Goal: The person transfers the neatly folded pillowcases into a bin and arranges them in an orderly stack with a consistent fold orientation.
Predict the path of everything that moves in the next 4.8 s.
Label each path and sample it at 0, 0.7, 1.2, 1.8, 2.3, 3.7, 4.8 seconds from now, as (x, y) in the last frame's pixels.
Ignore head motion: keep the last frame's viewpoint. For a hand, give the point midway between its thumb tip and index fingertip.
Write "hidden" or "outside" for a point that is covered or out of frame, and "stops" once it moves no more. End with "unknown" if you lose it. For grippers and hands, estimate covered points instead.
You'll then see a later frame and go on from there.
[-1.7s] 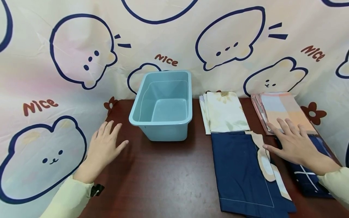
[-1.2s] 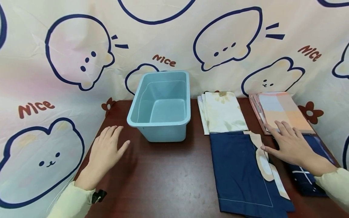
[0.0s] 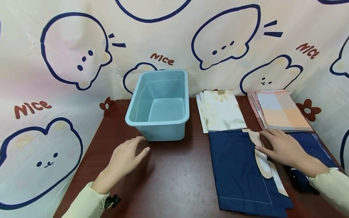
left hand: (143, 144) (162, 144) (174, 148) (192, 154) (201, 152) (210, 150) (214, 152)
right hand: (254, 140) (252, 140) (252, 140) (253, 140) (257, 141) (258, 146) (257, 148)

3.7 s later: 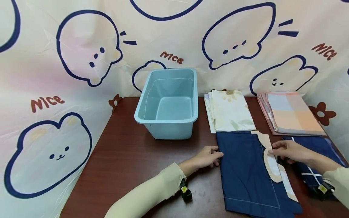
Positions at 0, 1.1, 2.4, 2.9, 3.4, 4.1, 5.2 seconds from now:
navy pillowcase with beige pattern: (255, 172) (255, 171) (255, 171) (257, 172) (257, 170) (256, 165) (251, 155)
left hand: (217, 150) (222, 153) (224, 155) (224, 156) (225, 153) (225, 146) (222, 138)

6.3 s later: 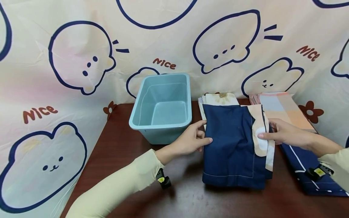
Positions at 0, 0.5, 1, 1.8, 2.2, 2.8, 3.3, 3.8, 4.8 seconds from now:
navy pillowcase with beige pattern: (237, 144) (233, 139) (231, 135) (224, 123) (219, 119) (211, 113) (203, 108) (192, 104) (176, 95)
left hand: (207, 129) (202, 124) (198, 121) (191, 108) (186, 103) (179, 96) (172, 89) (163, 86) (149, 76)
right hand: (253, 131) (249, 125) (249, 122) (245, 110) (240, 105) (231, 98) (223, 92) (211, 89) (193, 78)

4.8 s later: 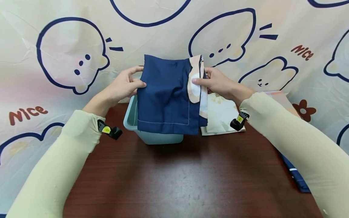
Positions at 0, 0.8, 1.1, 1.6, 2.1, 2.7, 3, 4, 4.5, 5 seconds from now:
navy pillowcase with beige pattern: (172, 94) (158, 85) (153, 84) (150, 81) (153, 79) (155, 90) (155, 93) (158, 102) (159, 104) (159, 106)
left hand: (144, 75) (133, 62) (129, 58) (127, 53) (130, 53) (134, 71) (135, 75) (140, 85) (140, 90) (140, 95)
right hand: (189, 78) (179, 73) (175, 73) (172, 74) (172, 73) (172, 82) (171, 86) (172, 89) (173, 94) (176, 97)

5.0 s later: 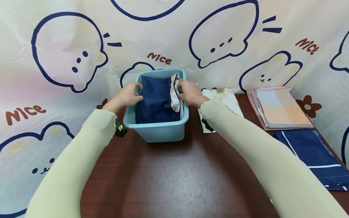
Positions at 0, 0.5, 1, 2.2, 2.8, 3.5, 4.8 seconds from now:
navy pillowcase with beige pattern: (159, 103) (158, 104) (158, 104) (163, 108) stops
left hand: (139, 92) (138, 98) (138, 98) (140, 96) (143, 96) (148, 98) (154, 105)
right hand: (175, 94) (175, 94) (174, 94) (171, 92) (169, 94) (174, 95) (195, 105)

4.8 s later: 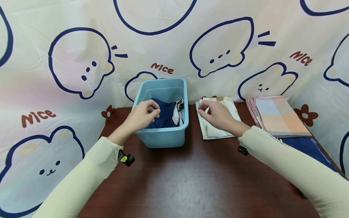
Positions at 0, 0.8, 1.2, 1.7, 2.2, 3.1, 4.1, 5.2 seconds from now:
cream floral pillowcase: (219, 114) (219, 114) (219, 114) (219, 114) (219, 114) (219, 114) (219, 114) (222, 125)
left hand: (157, 110) (167, 119) (175, 125) (183, 132) (195, 140) (208, 142) (206, 127) (200, 123)
right hand: (195, 111) (207, 119) (212, 122) (217, 127) (221, 126) (230, 125) (234, 120) (235, 125)

